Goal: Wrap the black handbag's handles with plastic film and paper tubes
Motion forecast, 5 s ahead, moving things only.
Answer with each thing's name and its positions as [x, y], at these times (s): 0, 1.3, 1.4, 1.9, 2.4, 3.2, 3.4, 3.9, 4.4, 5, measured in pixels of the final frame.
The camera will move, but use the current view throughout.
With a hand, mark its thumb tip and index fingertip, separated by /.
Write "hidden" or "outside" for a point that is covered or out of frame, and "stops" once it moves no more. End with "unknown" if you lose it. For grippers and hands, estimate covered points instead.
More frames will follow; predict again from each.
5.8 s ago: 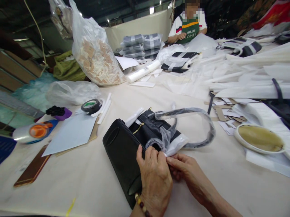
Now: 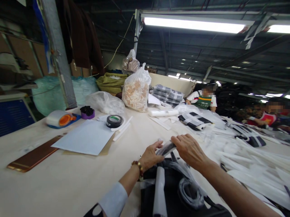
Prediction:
black handbag: [174, 194] [171, 193] [172, 194] [174, 204] [175, 196] stops
long film-wrapped black strap: [167, 148] [218, 121] [228, 122] [264, 105] hidden hidden hidden hidden outside outside
left hand: [162, 159]/[165, 148] [158, 153]/[158, 159] [160, 156]/[157, 161] [159, 163]/[156, 165] unknown
right hand: [180, 143]/[174, 146] [289, 82]/[278, 75] outside unknown

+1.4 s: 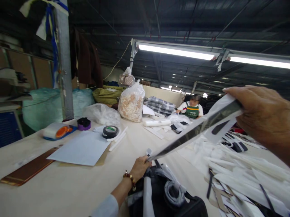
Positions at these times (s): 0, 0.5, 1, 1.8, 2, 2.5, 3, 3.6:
black handbag: [163, 196] [165, 206] [164, 193] stops
long film-wrapped black strap: [197, 128] [210, 117] [213, 129] [249, 140] [264, 158] [275, 141] [239, 130] [242, 171]
left hand: [152, 161]/[150, 166] [152, 169]/[149, 171] [208, 169]/[200, 152] [211, 159]/[207, 158] [244, 174]/[232, 165] [220, 126]/[219, 135] [200, 126]/[205, 116] [208, 154]/[211, 160]
right hand: [225, 100]/[221, 93] [278, 69]/[247, 67] [288, 80]/[247, 74] outside unknown

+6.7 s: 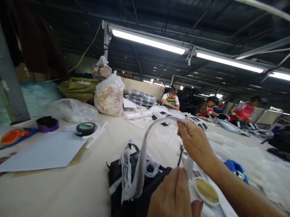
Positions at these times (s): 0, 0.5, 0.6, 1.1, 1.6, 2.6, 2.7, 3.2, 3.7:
long film-wrapped black strap: [156, 122] [159, 127] [160, 131] [159, 148] [145, 159] [146, 149] [146, 151] [155, 152] [154, 149]
right hand: [179, 121]/[179, 132] [186, 126]/[183, 136] [190, 131]/[186, 141] [186, 162]/[185, 154] [171, 166]/[166, 163] [164, 190]/[153, 177] [163, 191]/[153, 178] [164, 194]/[156, 186] [162, 174]/[157, 185]

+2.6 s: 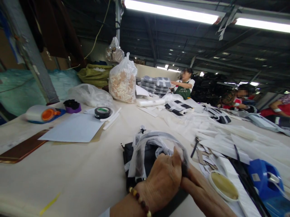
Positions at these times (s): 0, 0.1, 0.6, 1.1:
long film-wrapped black strap: [161, 136] [161, 138] [172, 140] [171, 136]
left hand: [174, 170]/[182, 150] [175, 171]/[182, 155] [180, 176]/[186, 159] [180, 183]/[181, 173]
right hand: [180, 179]/[168, 164] [180, 179]/[167, 165] [182, 184]/[172, 174] [179, 164]/[173, 173]

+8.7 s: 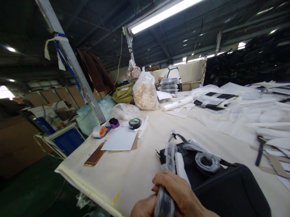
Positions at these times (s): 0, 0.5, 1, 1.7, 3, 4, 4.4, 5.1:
black handbag: [213, 184] [213, 184] [213, 184] [213, 184] [213, 184] [213, 184] [213, 184] [198, 177]
long film-wrapped black strap: [164, 199] [161, 194] [164, 186] [164, 168] [164, 165] [171, 158] [174, 161] [183, 152]
right hand: [157, 194]/[154, 194] [156, 190]/[154, 188] [160, 180]/[159, 181] [167, 168]/[160, 165] [167, 165]/[162, 164] [176, 170]/[175, 171] [184, 176]/[180, 179] [192, 160]/[192, 165]

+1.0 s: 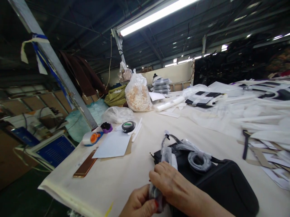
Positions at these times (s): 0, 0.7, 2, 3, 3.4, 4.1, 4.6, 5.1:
black handbag: [208, 178] [208, 178] [208, 178] [208, 178] [208, 178] [191, 179] [192, 178] [192, 174]
long film-wrapped black strap: [156, 193] [157, 173] [158, 169] [164, 161] [168, 164] [176, 153] [175, 166] [176, 172]
left hand: [161, 205]/[165, 206] [162, 181]/[164, 176] [159, 175]/[159, 175] [167, 161]/[167, 170] [170, 162]/[165, 170] [176, 170]/[171, 175] [170, 175]/[167, 172] [169, 174]/[165, 170]
right hand: [154, 186]/[152, 187] [161, 172]/[153, 170] [161, 169]/[156, 168] [170, 173]/[169, 174] [178, 179]/[174, 183] [185, 161]/[185, 166] [185, 172]/[185, 179] [185, 185]/[185, 189]

